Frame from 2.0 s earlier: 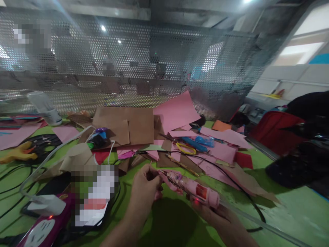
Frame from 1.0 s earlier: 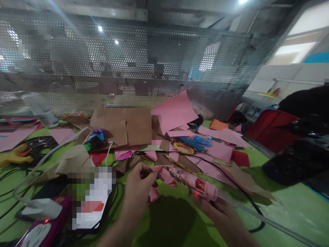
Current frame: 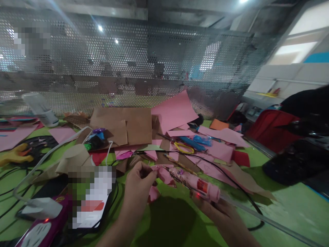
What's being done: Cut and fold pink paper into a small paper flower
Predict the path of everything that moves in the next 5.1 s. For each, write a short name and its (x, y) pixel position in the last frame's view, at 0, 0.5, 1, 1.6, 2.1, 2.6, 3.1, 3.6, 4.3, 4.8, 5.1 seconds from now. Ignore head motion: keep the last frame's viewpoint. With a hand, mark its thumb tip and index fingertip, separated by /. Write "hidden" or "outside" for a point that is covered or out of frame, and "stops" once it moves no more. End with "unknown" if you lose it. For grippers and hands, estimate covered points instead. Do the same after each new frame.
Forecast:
pink hot glue gun: (200, 186) (201, 183) (201, 183) (203, 182) (205, 181) (204, 181) (205, 180) (205, 179) (206, 179) (204, 180) (214, 175)
folded pink paper petal: (164, 174) (164, 172) (164, 172) (163, 171) (163, 170) (163, 170) (163, 170) (163, 169) (163, 169) (164, 170) (162, 168)
left hand: (156, 171)/(153, 175) (156, 168)/(151, 174) (156, 169)/(152, 174) (154, 168)/(150, 173) (154, 167)/(150, 172) (153, 167)/(150, 172) (153, 167)/(150, 172) (154, 166)/(150, 171) (153, 167)/(150, 172) (155, 168)/(151, 173) (153, 165)/(148, 170)
right hand: (192, 192)/(184, 182) (195, 190)/(186, 179) (194, 191)/(187, 180) (197, 188)/(188, 177) (197, 188)/(189, 179) (198, 188)/(189, 180) (197, 187)/(190, 184) (198, 187)/(190, 182) (198, 188)/(192, 183) (197, 187)/(193, 189) (206, 181)/(201, 188)

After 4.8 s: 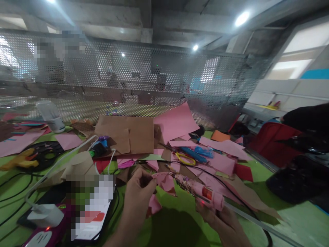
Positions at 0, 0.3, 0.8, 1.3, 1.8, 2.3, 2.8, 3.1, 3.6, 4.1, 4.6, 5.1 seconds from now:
pink hot glue gun: (205, 193) (214, 188) (250, 209) (244, 210) (238, 210) stops
folded pink paper petal: (165, 181) (163, 179) (159, 177) (148, 171) (145, 169) (156, 178) (159, 178) (160, 178) (161, 178) (162, 178) (164, 180) (164, 180)
folded pink paper petal: (155, 204) (155, 204) (155, 204) (155, 204) (161, 202) (160, 189) (161, 188) (163, 187) (165, 187) (166, 187) (167, 189) (167, 190)
left hand: (156, 178)/(152, 183) (154, 175)/(149, 180) (153, 176)/(147, 177) (140, 170)/(135, 171) (137, 168)/(133, 169) (148, 177)/(144, 176) (152, 177)/(151, 175) (152, 176)/(152, 174) (153, 176)/(152, 175) (155, 178)/(154, 176) (156, 176)/(155, 176) (155, 175)/(154, 176)
right hand: (198, 200)/(194, 202) (207, 194)/(203, 201) (244, 217)/(249, 226) (212, 210)/(211, 209) (168, 196)/(169, 199) (162, 177)/(162, 174) (166, 179)/(166, 178) (169, 177)/(166, 177) (170, 176)/(168, 177) (170, 176)/(172, 176) (169, 177)/(173, 176) (168, 178)/(172, 172)

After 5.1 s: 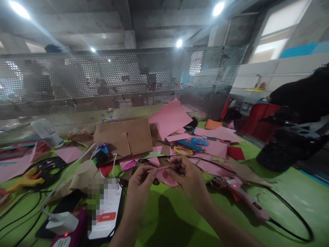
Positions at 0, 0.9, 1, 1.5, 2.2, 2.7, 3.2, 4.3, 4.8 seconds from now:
folded pink paper petal: (164, 172) (166, 175) (167, 175) (167, 178) (167, 179) (167, 177) (166, 174) (171, 172) (171, 172)
folded pink paper petal: (168, 179) (171, 183) (171, 184) (171, 185) (171, 186) (170, 185) (166, 182) (172, 176) (172, 177)
right hand: (167, 169)/(171, 164) (166, 169)/(167, 170) (166, 169)/(167, 171) (167, 170)/(167, 171) (166, 172)/(166, 171) (168, 169)/(169, 172) (168, 167)/(169, 167) (171, 164)/(172, 165) (170, 165)/(172, 165)

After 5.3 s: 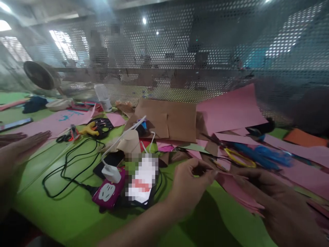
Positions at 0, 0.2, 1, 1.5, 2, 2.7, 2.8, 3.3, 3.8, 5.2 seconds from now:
folded pink paper petal: (236, 187) (236, 187) (230, 191) (233, 193) (232, 193) (233, 194) (234, 194) (234, 193) (230, 193) (229, 191)
folded pink paper petal: (245, 198) (246, 198) (237, 203) (241, 206) (241, 207) (241, 209) (243, 209) (244, 208) (238, 206) (238, 204)
left hand: (216, 172)/(217, 173) (216, 172)/(217, 173) (221, 179)/(225, 179) (222, 182)/(225, 181) (222, 182)/(224, 183) (219, 179)/(218, 181) (219, 180)/(219, 181) (218, 178)/(216, 178) (217, 177)/(217, 178) (217, 177)/(219, 179)
right hand: (236, 177)/(235, 174) (235, 177)/(234, 175) (228, 180)/(227, 180) (230, 180)/(230, 182) (229, 182)/(227, 183) (230, 183)/(227, 183) (229, 183)/(228, 185) (230, 182)/(228, 184) stops

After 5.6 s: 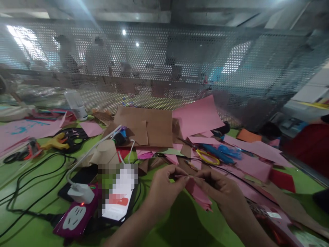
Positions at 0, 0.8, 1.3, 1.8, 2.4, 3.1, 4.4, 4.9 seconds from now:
folded pink paper petal: (203, 198) (204, 194) (205, 193) (206, 193) (207, 193) (205, 198) (202, 200) (203, 200)
left hand: (188, 177)/(190, 178) (184, 172)/(185, 173) (183, 171)/(183, 172) (183, 170)/(183, 171) (183, 171)/(182, 172) (187, 176)/(188, 177) (190, 179)/(191, 180) (188, 180)/(191, 180)

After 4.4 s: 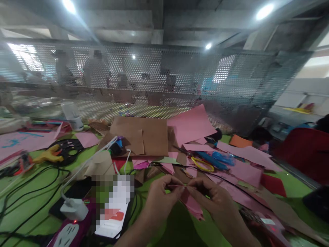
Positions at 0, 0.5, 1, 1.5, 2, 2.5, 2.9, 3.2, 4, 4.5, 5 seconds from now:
left hand: (183, 187)/(184, 189) (181, 188)/(184, 188) (180, 185)/(182, 185) (179, 184)/(181, 187) (181, 184)/(180, 186) (181, 182)/(178, 185) (179, 180)/(177, 183) (181, 182)/(178, 185) (182, 185)/(181, 187) stops

